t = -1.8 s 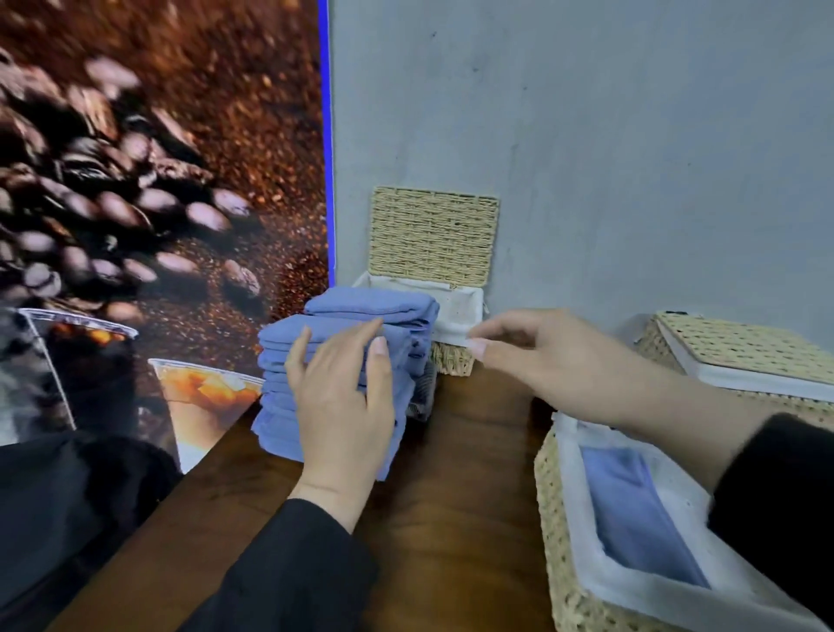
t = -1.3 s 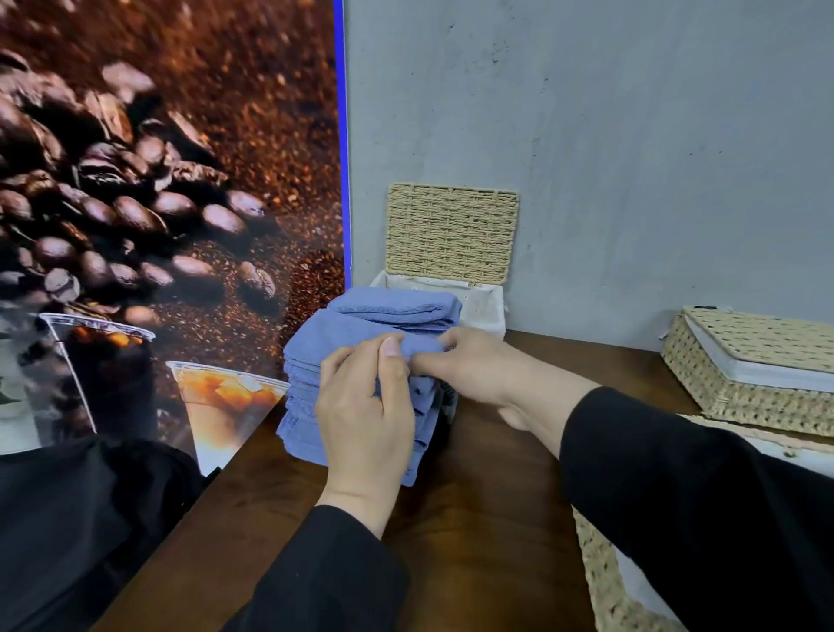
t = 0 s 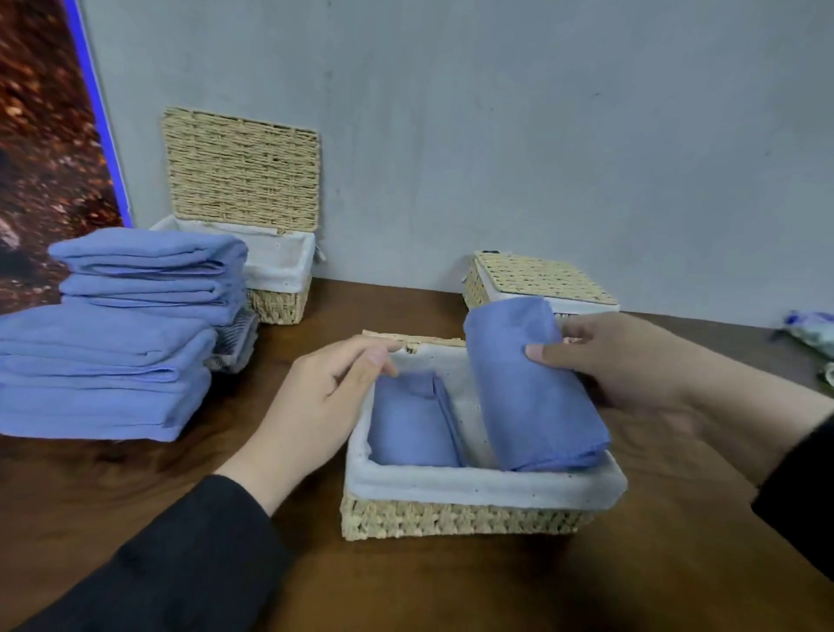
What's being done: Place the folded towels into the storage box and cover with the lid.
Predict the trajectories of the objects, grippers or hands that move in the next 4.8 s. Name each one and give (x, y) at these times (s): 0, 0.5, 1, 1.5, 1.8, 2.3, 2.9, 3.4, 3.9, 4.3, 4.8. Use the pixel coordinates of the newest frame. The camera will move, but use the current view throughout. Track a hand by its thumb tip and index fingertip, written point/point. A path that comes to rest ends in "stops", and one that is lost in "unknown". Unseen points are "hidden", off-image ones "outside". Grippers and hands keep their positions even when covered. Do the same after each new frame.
folded blue towel: (532, 384) (497, 411) (491, 425) (490, 425) (452, 435) stops
folded blue towel: (104, 345) (104, 345) (104, 345) (104, 345) (104, 345) (133, 344) (316, 312) (445, 336) (433, 403) (429, 416) (421, 413)
left hand: (375, 343)/(399, 364) (373, 349)/(397, 375) (373, 349)/(401, 370) (361, 350)/(379, 359) (143, 308)/(171, 342) (64, 294)/(120, 336) (240, 336)/(248, 280) (297, 312)/(336, 328) (331, 350)/(349, 346) (368, 388)/(382, 354) (324, 360)/(338, 349)
right hand: (525, 349)/(517, 360) (499, 368)/(520, 349) (505, 478)/(465, 391) (486, 468)/(461, 404) (346, 321)/(349, 333) (148, 360)/(192, 353) (272, 263)/(256, 210) (438, 304)/(417, 309) (426, 359)/(452, 328) (400, 453)/(383, 360) (393, 454)/(382, 377)

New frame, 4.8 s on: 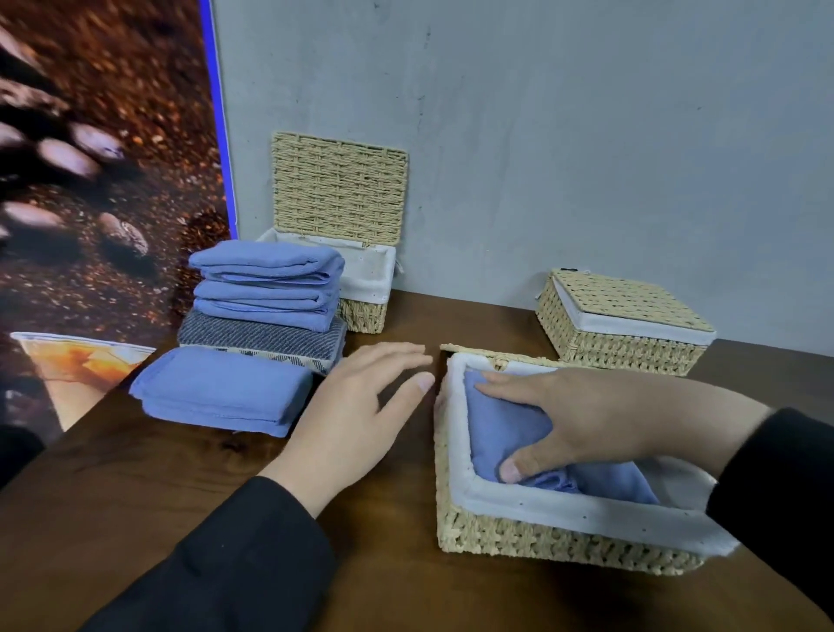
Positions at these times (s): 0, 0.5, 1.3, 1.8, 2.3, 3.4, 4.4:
wicker basket with lid: (573, 469) (573, 469) (573, 469) (573, 469) (573, 469) (545, 478) (602, 503)
folded blue towel: (222, 390) (275, 418) (383, 352) (630, 413) (616, 435) (579, 450) hidden
left hand: (429, 371)/(434, 360) (255, 355)/(265, 364) (365, 344)/(354, 350) (460, 383)/(477, 374) (470, 386)/(482, 382) (451, 344)/(444, 371) (567, 557)/(536, 429)
right hand: (494, 470)/(474, 391) (289, 378)/(322, 371) (400, 306)/(404, 262) (614, 338)/(597, 354) (593, 457)/(569, 369) (593, 369)/(591, 392) (702, 594)/(665, 511)

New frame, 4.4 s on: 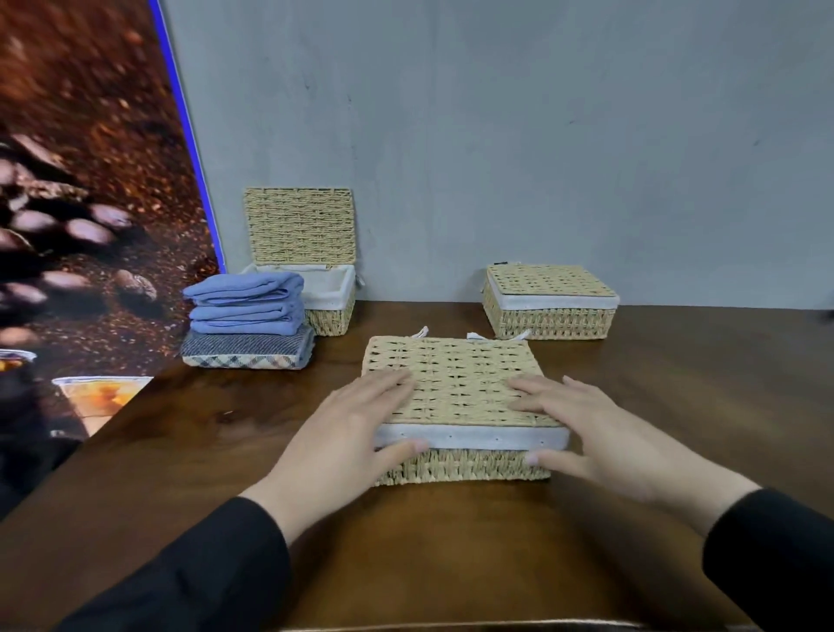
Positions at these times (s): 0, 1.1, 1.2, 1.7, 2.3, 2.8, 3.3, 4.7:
wicker basket with lid: (456, 408) (433, 293) (433, 289) (414, 282) stops
wicker basket with lid: (306, 287) (306, 287) (306, 287) (306, 287) (306, 287) (306, 287) (306, 287) (313, 328)
folded blue towel: (244, 288) (244, 288) (244, 288) (244, 288) (244, 288) (266, 295) (435, 294) (453, 284)
folded blue towel: (246, 318) (246, 318) (246, 318) (246, 318) (246, 318) (271, 328) (435, 328) (453, 319)
dark striped towel with plaid edge: (248, 349) (248, 349) (248, 349) (248, 349) (248, 349) (273, 365) (438, 372) (483, 361)
left hand: (428, 441)/(419, 370) (393, 315)/(410, 276) (396, 312)/(407, 270) (370, 305)/(374, 298) (179, 299)/(167, 283) (216, 304)/(229, 295) (402, 316)/(397, 299) (340, 334)/(346, 320)
right hand: (524, 457)/(502, 409) (445, 321)/(459, 285) (444, 315)/(458, 281) (415, 316)/(421, 289) (273, 309)/(310, 280) (286, 319)/(308, 292) (465, 318)/(472, 298) (354, 341)/(348, 328)

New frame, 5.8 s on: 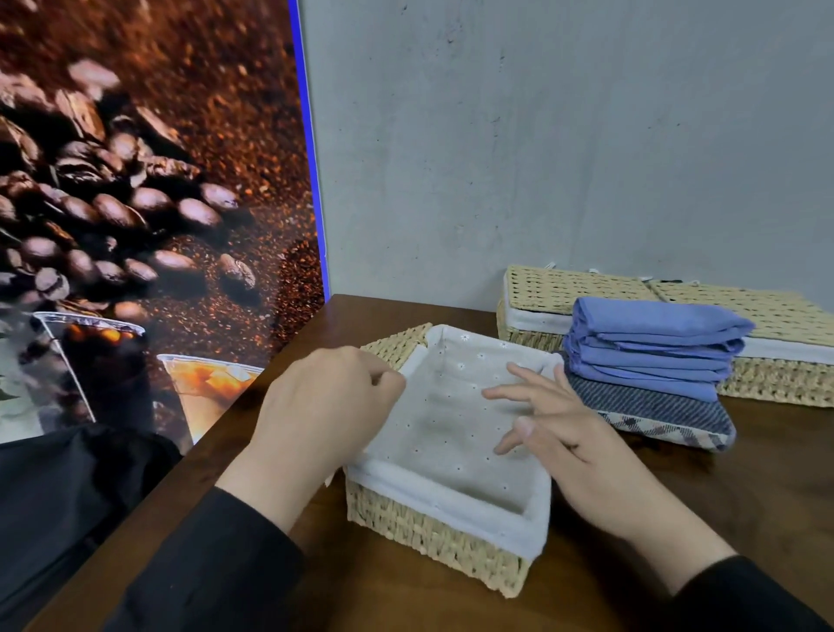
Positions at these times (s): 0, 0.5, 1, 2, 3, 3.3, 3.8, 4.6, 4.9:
wicker basket with lid: (450, 450) (472, 438) (472, 438) (470, 447) (470, 442) (470, 439) (470, 436) (470, 436) (468, 444)
folded blue towel: (658, 323) (640, 321) (659, 335) (473, 444) (465, 445) stops
folded blue towel: (648, 367) (648, 367) (648, 367) (648, 367) (648, 367) (648, 367) (631, 360) (575, 287) (492, 375)
left hand: (376, 372)/(379, 399) (439, 369)/(442, 363) (415, 354)/(431, 342) (376, 329)/(392, 332) (378, 330)/(395, 350) (380, 332)/(396, 347) (415, 346)/(413, 372) (409, 343)/(405, 372) (404, 343)/(415, 369)
right hand: (516, 413)/(485, 451) (650, 302)/(641, 293) (637, 333)/(660, 323) (452, 433)/(445, 405) (517, 485)/(430, 440) (510, 460)/(449, 415) (648, 343)/(640, 336) (586, 282)/(570, 282) (484, 370)/(492, 362)

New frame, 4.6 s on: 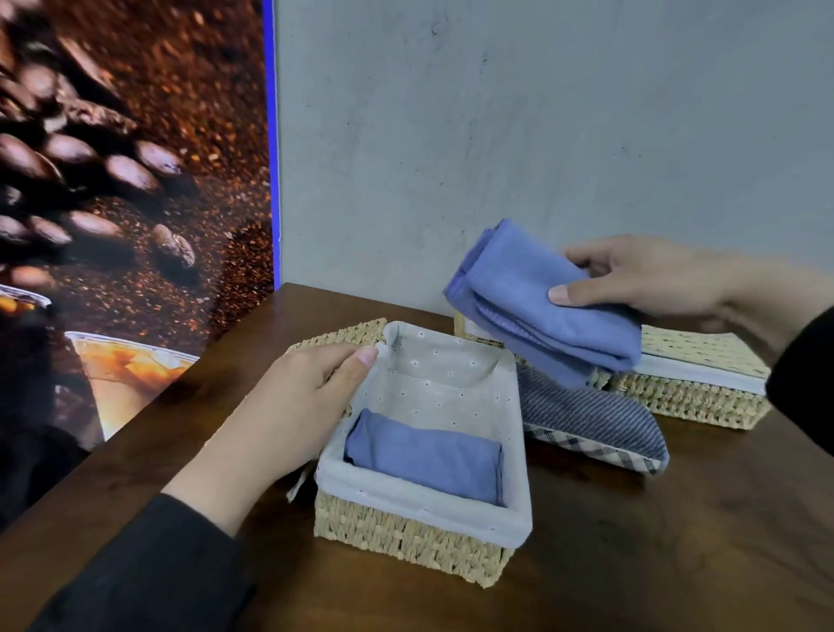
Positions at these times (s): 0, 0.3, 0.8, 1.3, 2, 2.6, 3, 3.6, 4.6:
folded blue towel: (545, 302) (453, 384) (432, 391) (427, 396) (429, 395) (432, 388) stops
dark striped towel with plaid edge: (590, 421) (590, 421) (590, 421) (590, 421) (590, 421) (590, 421) (577, 428) (726, 556) (710, 515)
left hand: (369, 346)/(360, 375) (362, 345)/(371, 373) (364, 344)/(360, 393) (360, 344)/(373, 377) (363, 346)/(367, 383) (391, 359)/(397, 368) (411, 414)/(413, 366) (651, 490)/(643, 449) (673, 511)/(595, 446)
right hand: (554, 298)/(536, 296) (442, 378)/(451, 370) (425, 388)/(426, 361) (459, 423)/(455, 402) (420, 391)/(409, 370) (547, 331)/(529, 332) (544, 413)/(537, 393) (627, 494)/(604, 478) (683, 465)/(675, 431)

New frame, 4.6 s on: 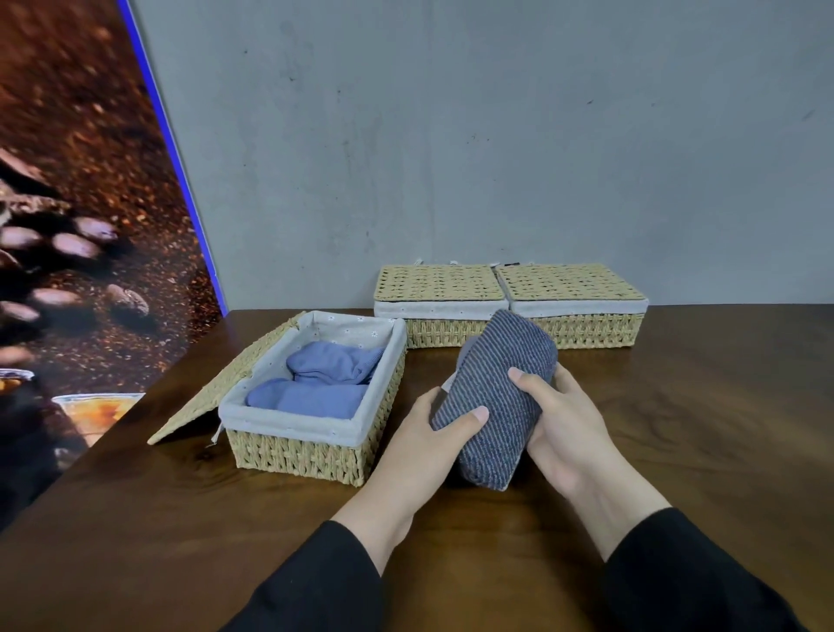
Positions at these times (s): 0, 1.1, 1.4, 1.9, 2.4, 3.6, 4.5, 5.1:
wicker basket with lid: (317, 395) (317, 395) (317, 395) (307, 419) (335, 415) (310, 405) (288, 348) (308, 302)
dark striped towel with plaid edge: (495, 397) (328, 367) (335, 377) (302, 398) (318, 396) (318, 396) hidden hidden
left hand: (486, 405)/(452, 377) (332, 367)/(336, 339) (328, 378)/(338, 356) (264, 395)/(284, 365) (250, 364)/(261, 363) (232, 382)/(263, 363) (258, 372)/(252, 319) (299, 336)/(278, 284)
right hand: (511, 374)/(515, 353) (344, 338)/(337, 318) (345, 352)/(343, 337) (332, 374)/(376, 403) (369, 300)/(383, 326) (393, 362)/(369, 344) (336, 361)/(321, 322) (341, 312)/(338, 297)

